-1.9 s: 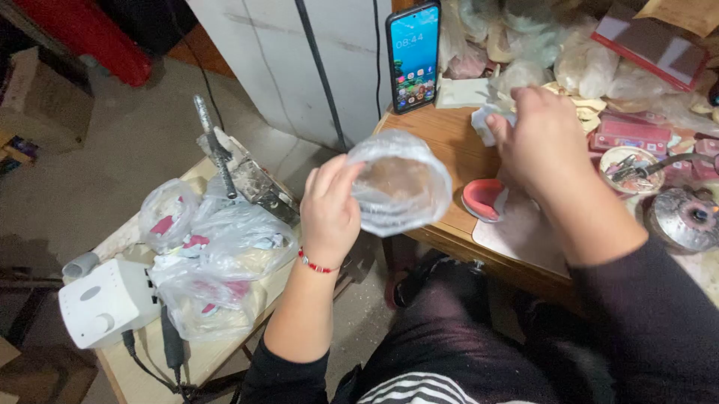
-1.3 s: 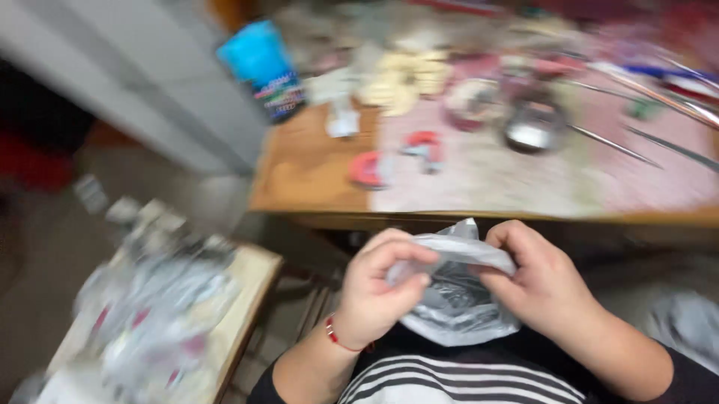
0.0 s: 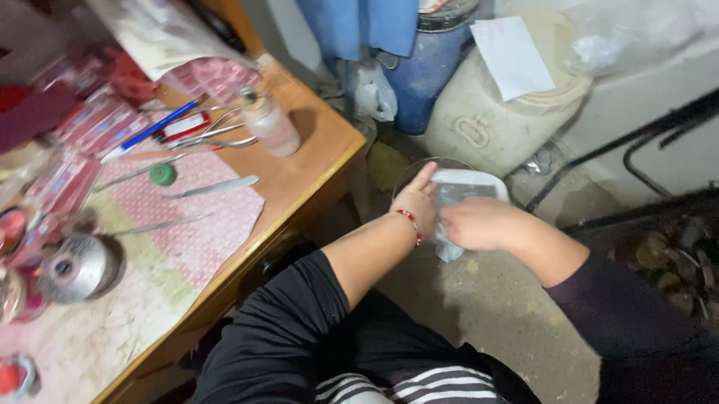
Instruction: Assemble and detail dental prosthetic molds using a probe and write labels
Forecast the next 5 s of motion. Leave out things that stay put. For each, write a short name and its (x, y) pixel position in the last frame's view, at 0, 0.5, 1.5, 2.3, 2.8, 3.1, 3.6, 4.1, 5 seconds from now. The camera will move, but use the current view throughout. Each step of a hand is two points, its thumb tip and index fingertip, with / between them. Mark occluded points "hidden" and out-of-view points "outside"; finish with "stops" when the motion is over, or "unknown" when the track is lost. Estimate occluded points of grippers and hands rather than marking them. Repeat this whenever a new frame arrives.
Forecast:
clear plastic bag with rolled rim: (470, 200) (297, 348) outside outside outside stops
dental mold with full red wax plate: (11, 375) (11, 375) outside outside stops
left hand: (432, 218)/(432, 209) outside/(235, 400) outside outside outside outside outside outside outside
right hand: (451, 230)/(447, 224) outside/(296, 336) outside outside outside outside outside/(10, 390) outside outside

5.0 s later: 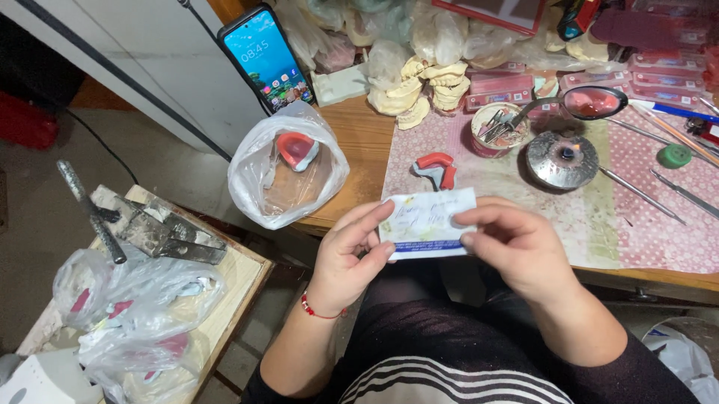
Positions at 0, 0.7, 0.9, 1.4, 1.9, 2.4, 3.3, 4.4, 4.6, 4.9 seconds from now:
U-shaped dental mold with red wax rim: (436, 169) (436, 173) (435, 174) (435, 185) (423, 196) (384, 186) stops
crumpled note with blue stripe: (428, 224) (409, 125) (407, 134) (396, 138) stops
left hand: (388, 245)/(385, 203) (381, 162)/(376, 118) (390, 159)/(382, 117) (425, 220)/(426, 190) (414, 211)/(427, 180) (375, 210)/(393, 180) (388, 249)/(404, 238) (438, 101)/(439, 105) (428, 3)/(424, 16) outside
right hand: (459, 239)/(458, 221) (426, 202)/(459, 149) (433, 197)/(459, 148) (424, 221)/(460, 159) (613, 164)/(619, 151) outside outside (522, 29)/outside (516, 48)/outside (507, 51)/outside

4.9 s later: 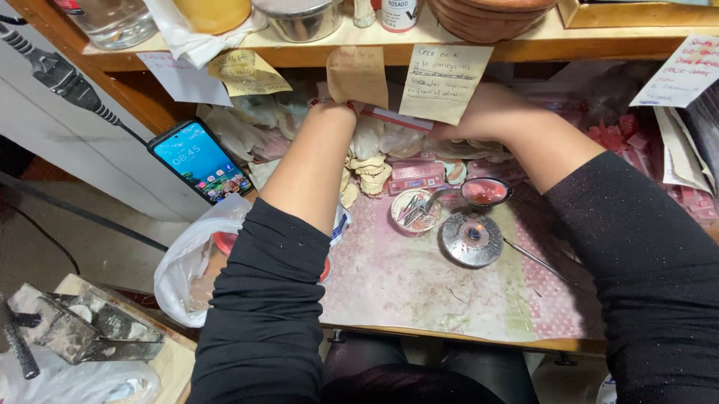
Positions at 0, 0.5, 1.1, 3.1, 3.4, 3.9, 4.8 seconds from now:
white paper slip: hidden hidden (380, 348) (577, 326) (590, 331) (599, 336) (594, 334)
orange pen with clear cap: (577, 218) (577, 218) (577, 218) hidden (698, 293) (663, 286) (652, 312)
metal probe: (537, 263) (537, 263) (537, 263) (537, 263) (537, 263) (530, 253) (547, 234)
left hand: (364, 67)/(373, 81) (324, 67)/(349, 59) (321, 302)/(326, 304) (553, 371)/(582, 358) (561, 378)/(593, 363) (571, 378)/(596, 366) (568, 359)/(590, 345)
right hand: (418, 143)/(429, 98) (427, 143)/(425, 99) (528, 304)/(517, 274) (651, 280)/(647, 275) (607, 286)/(612, 282) (579, 264)/(564, 261) (568, 302)/(575, 304)

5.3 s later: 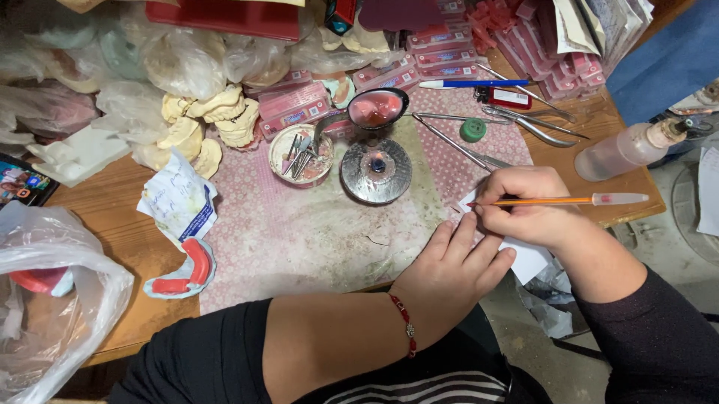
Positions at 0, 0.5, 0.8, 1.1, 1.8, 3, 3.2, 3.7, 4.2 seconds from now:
right hand: (482, 207)/(489, 210) (487, 205)/(491, 208) (487, 205)/(493, 209) (490, 203)/(494, 207) (493, 204)/(497, 206) (488, 210)/(498, 216) (494, 211)/(497, 216) (496, 208)/(499, 212) (499, 208)/(500, 211)

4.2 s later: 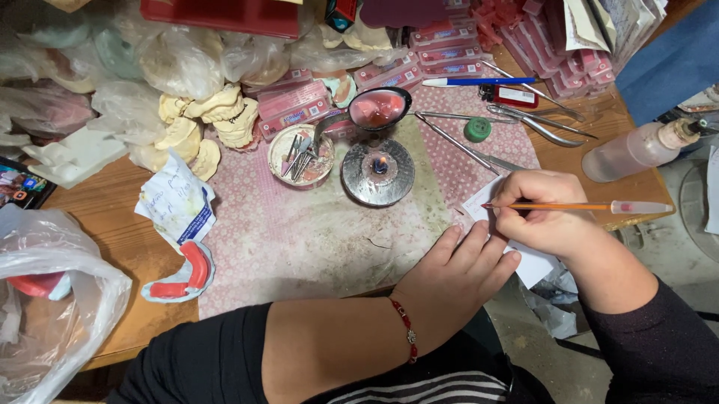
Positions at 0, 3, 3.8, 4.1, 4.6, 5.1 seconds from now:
orange pen with clear cap: (576, 206) (541, 185) (568, 206) (574, 204) stops
right hand: (504, 209)/(505, 212) (535, 194)/(533, 173) (491, 208)/(485, 211) (498, 207)/(487, 210) (498, 207)/(490, 212) (498, 204)/(493, 209)

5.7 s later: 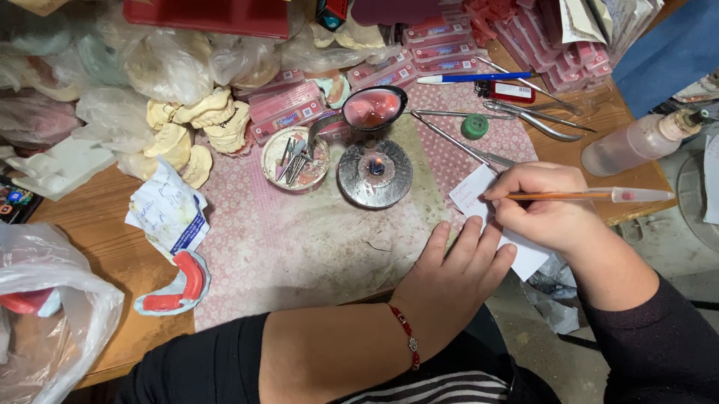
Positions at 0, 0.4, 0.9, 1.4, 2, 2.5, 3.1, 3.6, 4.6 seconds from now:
orange pen with clear cap: (579, 196) (578, 197) (579, 194) (593, 190) (578, 201) (586, 199) (577, 210) (585, 208) (584, 204)
right hand: (497, 200)/(490, 201) (499, 198)/(492, 198) (501, 194)/(494, 194) (506, 192)/(500, 196) (503, 203)/(493, 207) (507, 202)/(499, 207) (495, 219)/(490, 222) (503, 213)/(497, 218) (509, 210)/(499, 214)

